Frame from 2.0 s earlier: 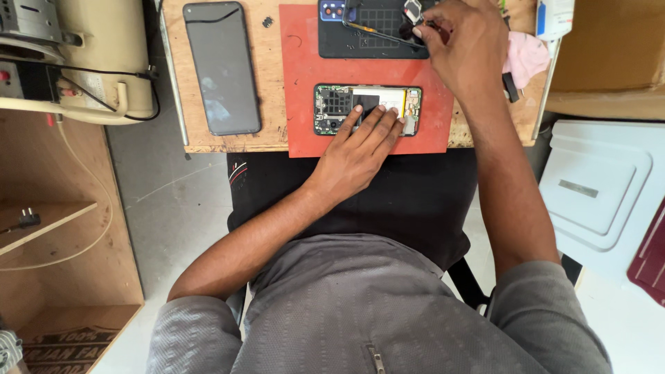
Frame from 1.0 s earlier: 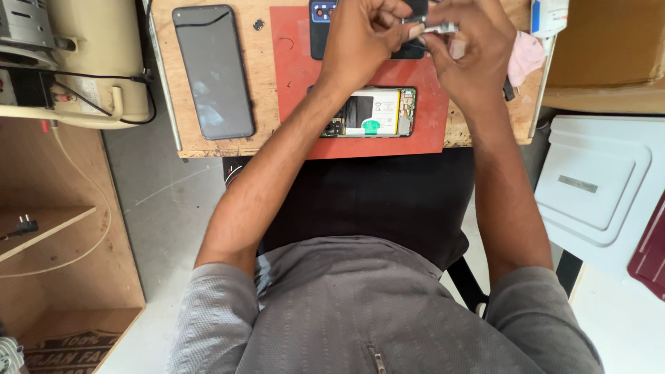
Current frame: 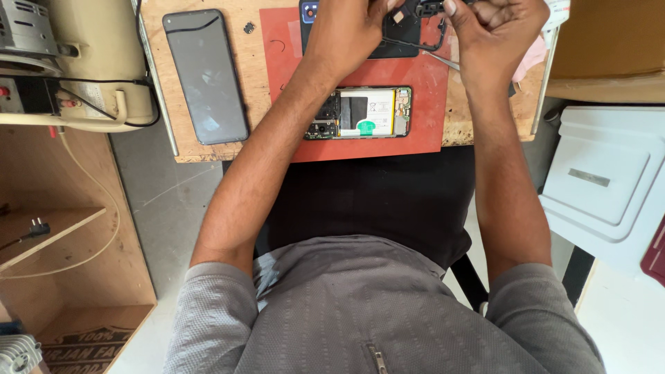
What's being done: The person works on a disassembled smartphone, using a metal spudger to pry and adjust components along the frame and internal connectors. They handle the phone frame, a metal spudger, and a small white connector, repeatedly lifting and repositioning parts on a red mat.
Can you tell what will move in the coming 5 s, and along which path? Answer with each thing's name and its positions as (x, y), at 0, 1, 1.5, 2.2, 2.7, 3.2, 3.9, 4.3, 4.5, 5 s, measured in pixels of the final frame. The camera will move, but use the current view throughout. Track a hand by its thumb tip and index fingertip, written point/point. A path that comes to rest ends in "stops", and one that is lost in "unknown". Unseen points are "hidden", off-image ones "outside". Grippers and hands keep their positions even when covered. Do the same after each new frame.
black phone frame: (405, 25) (405, 25) (405, 25) (405, 25) (405, 25) (405, 25) (389, 15) (391, 24) (382, 52) (364, 107)
small black and silver speaker module: (427, 8) (423, 105) (399, 113) (397, 113) (399, 110) (394, 113) stops
left hand: outside (374, 95)/(368, 84) (377, 169)/(387, 119) (386, 175)/(399, 127) (380, 171)/(397, 125) (382, 168)/(396, 123) (384, 169)/(395, 122) (372, 146)/(372, 106) (311, 99)/(307, 83) (294, 95)/(299, 90)
right hand: (451, 0)/(471, 8) (436, 98)/(434, 86) (408, 107)/(411, 90) (397, 106)/(401, 87) (400, 101)/(406, 87) (416, 95)/(419, 79) (433, 50)/(458, 5) (431, 58)/outside (421, 83)/(462, 26) (403, 123)/(440, 83)

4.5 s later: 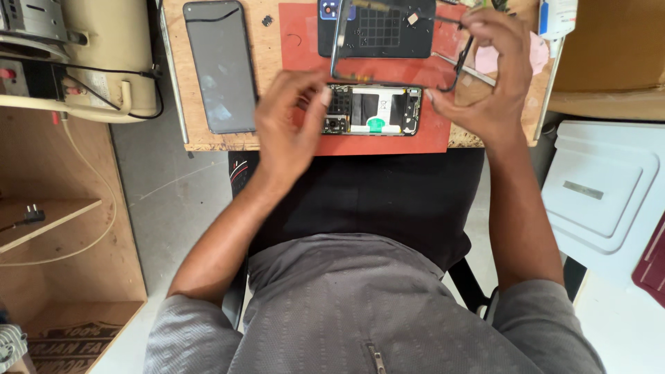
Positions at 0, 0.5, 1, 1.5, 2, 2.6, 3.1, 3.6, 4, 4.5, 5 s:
black phone frame: (400, 46) (382, 95) (385, 99) (362, 106) (344, 154) (252, 150) (240, 149) (244, 144) (235, 136) (260, 100) (283, 92)
left hand: (325, 92)/(322, 76) (309, 87)/(314, 83) (308, 87)/(314, 79) (298, 88)/(303, 78) (288, 150)/(294, 129) (134, 140)/(204, 75) (126, 133)/(194, 78) (130, 125)/(198, 71) (119, 119)/(190, 64) (134, 69)/(216, 4) (159, 85)/(252, 0)
right hand: (430, 82)/(473, 27) (412, 120)/(452, 79) (414, 129)/(458, 98) (392, 146)/(430, 103) (374, 186)/(388, 141) (385, 69)/(388, 47) (392, 34)/(395, 24) outside outside outside (366, 58)/(370, 30)

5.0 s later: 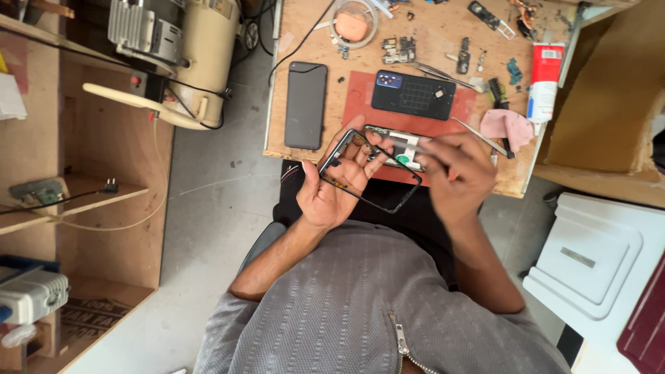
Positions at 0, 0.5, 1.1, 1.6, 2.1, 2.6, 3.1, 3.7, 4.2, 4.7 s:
black phone frame: (369, 171) (390, 181) (395, 180) (397, 183) (400, 182) (404, 186) (405, 186) (407, 188) (411, 189) (413, 193)
metal spudger: (414, 149) (415, 183) (424, 185) (430, 187) (437, 191) (429, 194) (435, 192) (445, 191) (462, 195) (470, 198)
left hand: (302, 160)/(361, 118) (321, 162)/(384, 122) (328, 160)/(392, 122) (333, 157)/(398, 124) (335, 166)/(393, 126) (342, 168)/(401, 130) (343, 169)/(402, 128) (346, 170)/(408, 132) (351, 172)/(413, 138) (352, 171)/(417, 141)
right hand: (421, 156)/(427, 142) (403, 174)/(407, 163) (403, 181)/(403, 168) (413, 180)/(406, 168) (408, 184)/(402, 171) (400, 186)/(396, 171) (403, 185)/(407, 172) (406, 184)/(413, 170) (418, 183)/(418, 170) (423, 185)/(422, 170)

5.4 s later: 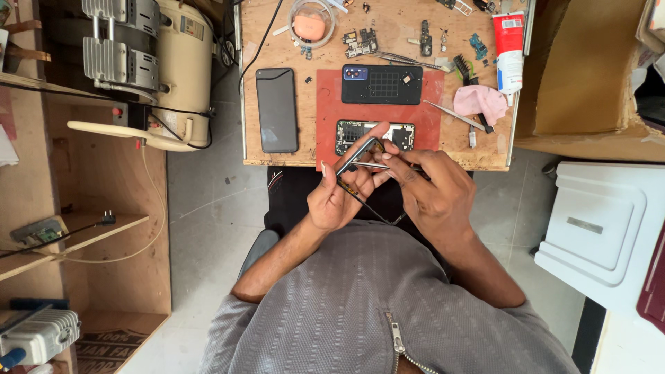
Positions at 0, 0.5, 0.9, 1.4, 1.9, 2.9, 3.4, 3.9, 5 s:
right hand: (401, 171)/(387, 154) (397, 173)/(382, 159) (382, 173)/(384, 164) (385, 175)/(385, 165) (385, 174)/(383, 162) (378, 180)/(377, 166) stops

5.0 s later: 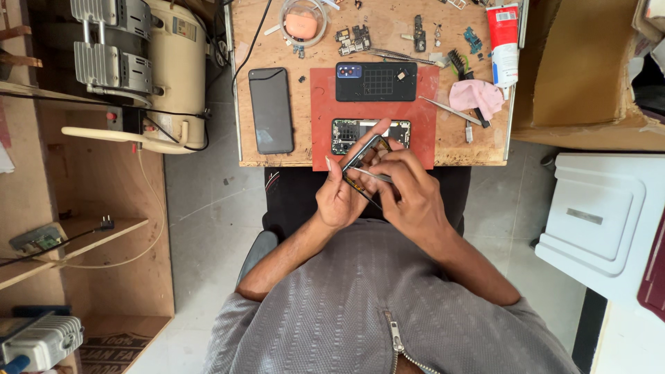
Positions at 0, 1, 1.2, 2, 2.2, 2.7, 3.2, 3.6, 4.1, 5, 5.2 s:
black phone frame: (383, 180) (387, 182) (387, 183) (383, 198) (380, 201) (379, 205) (379, 206) (378, 207) stops
metal spudger: (377, 176) (375, 171) (378, 174) (382, 175) (376, 175) (376, 184) (388, 179) (386, 178) (382, 190) (384, 178) (385, 180)
left hand: (322, 158)/(381, 127) (331, 154)/(387, 128) (333, 153)/(388, 131) (336, 151)/(398, 139) (336, 149)/(402, 141) (342, 147)/(406, 150) (349, 156)/(404, 151) (350, 156)/(401, 154) (350, 155)/(404, 154) (352, 159)/(407, 158) (352, 159)/(407, 159)
right hand: (378, 177)/(376, 163) (390, 175)/(379, 163) (378, 181)/(380, 167) (380, 179)/(381, 167) (382, 179)/(379, 168) (380, 187)/(374, 178) (384, 185)/(385, 172) (394, 179)/(393, 171) (385, 192)/(389, 184) (404, 187)/(393, 174) (392, 189)/(394, 174)

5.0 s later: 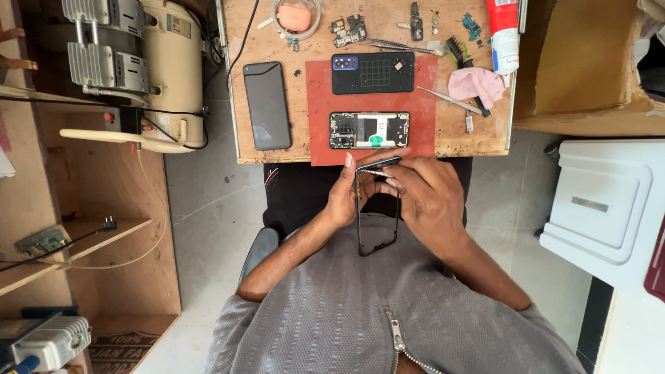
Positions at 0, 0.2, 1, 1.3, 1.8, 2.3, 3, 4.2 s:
left hand: (349, 154)/(405, 151) (348, 154)/(406, 153) (347, 151)/(397, 150) (350, 152)/(397, 149) (350, 152)/(402, 151) (352, 153)/(407, 152) (355, 154)/(409, 154) (365, 161)/(404, 156)
right hand: (403, 182)/(391, 169) (391, 184)/(392, 169) (385, 182)/(393, 173) (384, 185)/(395, 181) (390, 182)/(392, 175) (404, 180)/(393, 169) (409, 188)/(390, 173) (407, 187)/(392, 178)

